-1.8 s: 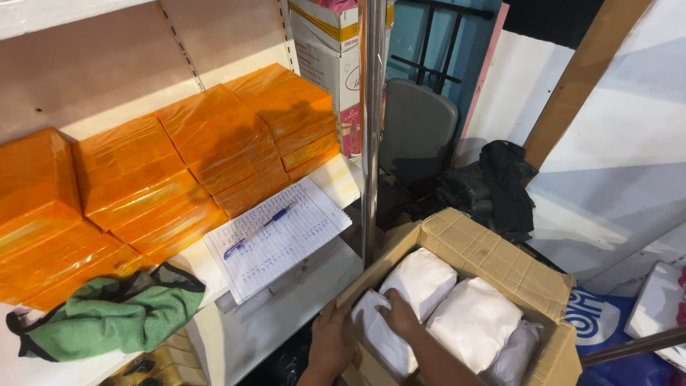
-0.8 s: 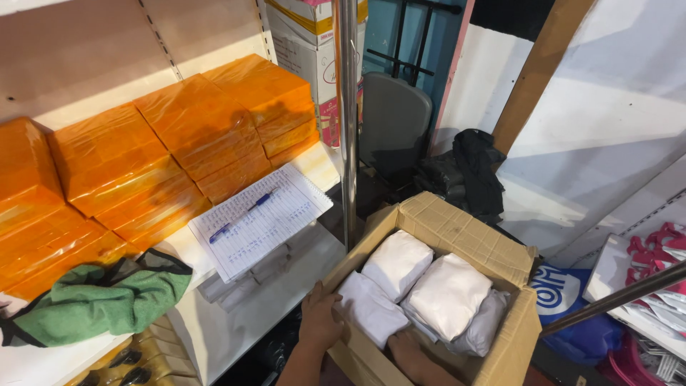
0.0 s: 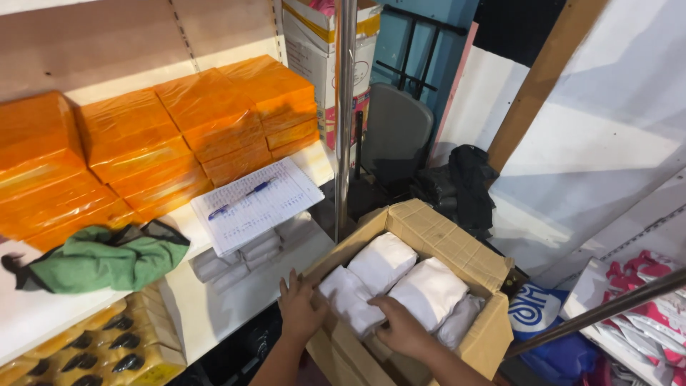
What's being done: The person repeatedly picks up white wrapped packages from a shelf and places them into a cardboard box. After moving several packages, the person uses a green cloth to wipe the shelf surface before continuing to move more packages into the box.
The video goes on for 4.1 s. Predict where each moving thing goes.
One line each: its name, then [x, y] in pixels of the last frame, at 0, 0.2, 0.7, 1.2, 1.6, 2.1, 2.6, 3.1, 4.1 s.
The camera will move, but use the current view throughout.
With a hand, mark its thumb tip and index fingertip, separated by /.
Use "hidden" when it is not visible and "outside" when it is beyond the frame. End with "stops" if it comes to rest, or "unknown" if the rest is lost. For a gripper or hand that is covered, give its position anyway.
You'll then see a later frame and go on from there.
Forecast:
white wrapped package: [212, 263] [212, 263] [212, 263] [212, 263] [212, 263] [204, 252] [205, 256] [208, 270] [268, 323]
left hand: [324, 307]/[315, 282] [317, 308]/[303, 279] [267, 296]/[250, 284] [240, 276]/[220, 263] [226, 261]/[203, 244] [229, 246]/[202, 234] [216, 245]/[202, 244] [204, 260]/[212, 263] [262, 363]/[260, 313]
right hand: [378, 332]/[370, 306] [362, 325]/[354, 285] [301, 306]/[298, 280] [252, 273]/[255, 248] [244, 241]/[255, 220] [234, 232]/[233, 217] [232, 226]/[240, 227] [234, 255]/[242, 264] [294, 336]/[303, 291]

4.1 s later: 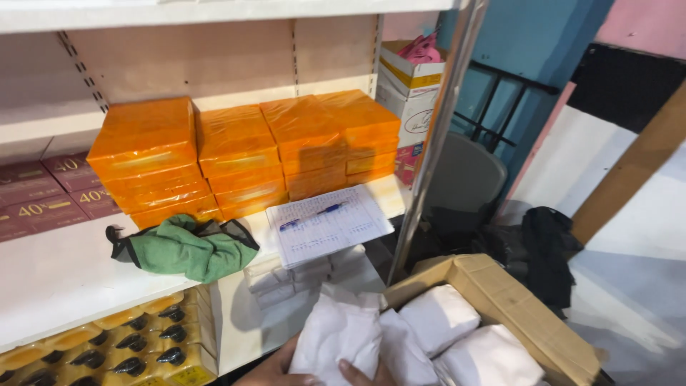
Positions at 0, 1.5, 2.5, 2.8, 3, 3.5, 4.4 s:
white wrapped package: [339, 335] outside outside [541, 367] [510, 361] [464, 327] [401, 342]
left hand: [311, 377]/[312, 327] outside/[519, 335] outside/[505, 319] [514, 371]/[461, 307] [496, 363]/[447, 313] [396, 331]/[365, 301] [387, 358]/[359, 300]
right hand: [344, 358]/[356, 316] [598, 380]/[535, 286] [572, 333]/[543, 296] [525, 334]/[509, 309] [501, 324]/[492, 310] [460, 311]/[464, 297] [395, 320]/[400, 313]

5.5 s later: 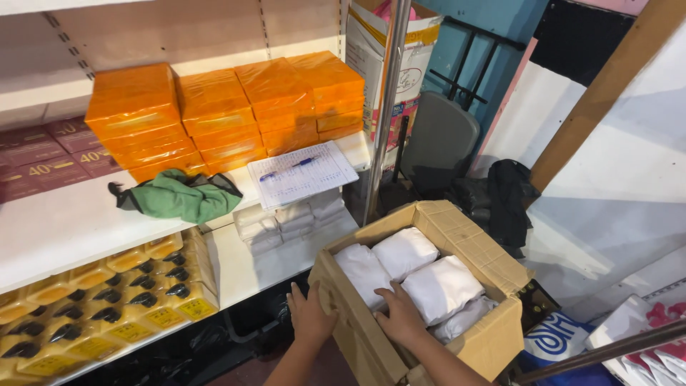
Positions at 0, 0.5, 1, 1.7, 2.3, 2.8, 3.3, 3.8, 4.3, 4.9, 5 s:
white wrapped package: [254, 220] [254, 220] [254, 220] [254, 220] [255, 209] [260, 223] [264, 242] [317, 254] [477, 229] [614, 225] [601, 225]
left hand: [337, 313]/[315, 280] [302, 292]/[271, 264] [284, 267]/[260, 240] [264, 236]/[244, 219] [262, 228]/[241, 216] [260, 231]/[245, 244] [254, 254]/[259, 254] [293, 284]/[296, 266] [417, 245]/[400, 205] [494, 236]/[479, 191] [496, 236]/[480, 189]
right hand: [377, 316]/[379, 291] [344, 292]/[340, 268] [287, 253]/[298, 215] [275, 219]/[288, 207] [279, 223]/[289, 204] [277, 225]/[288, 234] [278, 248]/[292, 247] [335, 279]/[346, 276] [464, 249]/[491, 244] [517, 170]/[509, 101] [517, 169]/[501, 108]

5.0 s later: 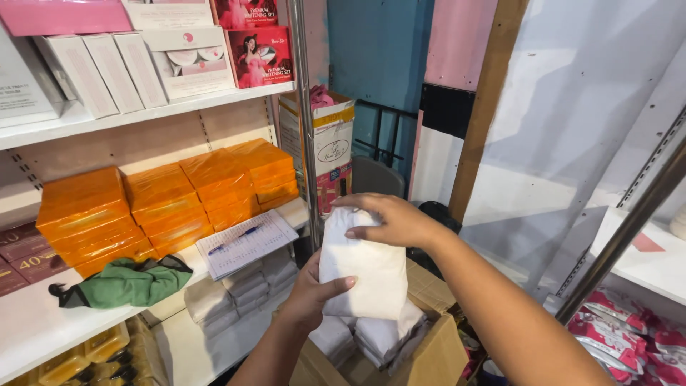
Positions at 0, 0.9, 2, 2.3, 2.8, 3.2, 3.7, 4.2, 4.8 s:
white wrapped package: [363, 265] [368, 253] [362, 314] [355, 309] [339, 296] [343, 301] [346, 293] stops
left hand: [352, 280]/[347, 249] [353, 267]/[353, 244] [314, 304]/[306, 289] [310, 315]/[307, 291] [318, 333]/[317, 305] [321, 330]/[318, 307] [322, 330]/[314, 305] [328, 353]/[314, 323] [335, 379]/[320, 340]
right hand: [351, 235]/[336, 200] [383, 235]/[378, 200] [379, 304]/[376, 308] [371, 301]/[368, 306] [355, 291]/[356, 293] [355, 304]/[379, 300] [347, 329]/[354, 302] [357, 359]/[362, 320] [356, 385]/[365, 332]

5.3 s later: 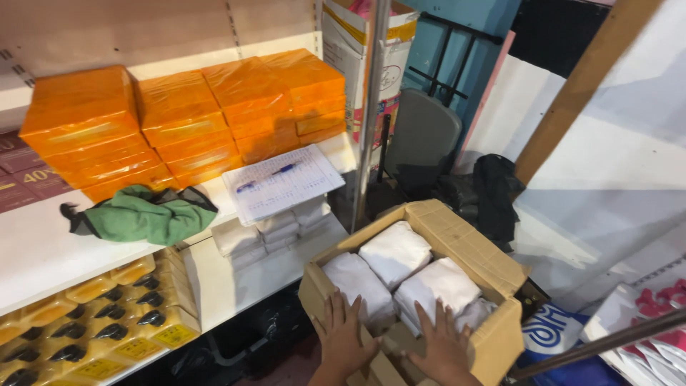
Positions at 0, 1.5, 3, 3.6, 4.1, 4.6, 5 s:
white wrapped package: [236, 236] [236, 239] [239, 279] [286, 285] [424, 256] [521, 236] [528, 230]
left hand: [380, 342]/[358, 297] [246, 265]/[222, 258] [230, 296]/[237, 280] [271, 307]/[281, 283] [384, 273]/[385, 243] [463, 247]/[457, 213] [475, 237]/[472, 211]
right hand: [407, 357]/[418, 303] [261, 257]/[270, 240] [256, 288]/[263, 281] [328, 302]/[316, 295] [441, 231]/[460, 169] [503, 198]/[495, 123] [573, 171]/[528, 154]

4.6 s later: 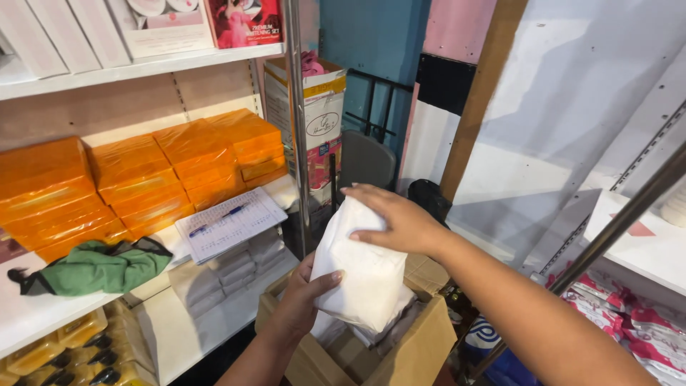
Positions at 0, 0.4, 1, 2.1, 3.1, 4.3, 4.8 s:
white wrapped package: [361, 265] [369, 259] [377, 267] [353, 269] [343, 267] [343, 277] [343, 277]
left hand: [338, 276]/[341, 251] [341, 269]/[350, 249] [363, 268]/[362, 260] [331, 273]/[322, 272] [324, 279]/[318, 272] [266, 352]/[253, 341] [233, 350]/[222, 343]
right hand: [354, 240]/[345, 191] [397, 217]/[380, 205] [392, 254]/[387, 245] [366, 258]/[369, 257] [357, 276]/[371, 271] [301, 349]/[298, 324] [244, 346]/[241, 321]

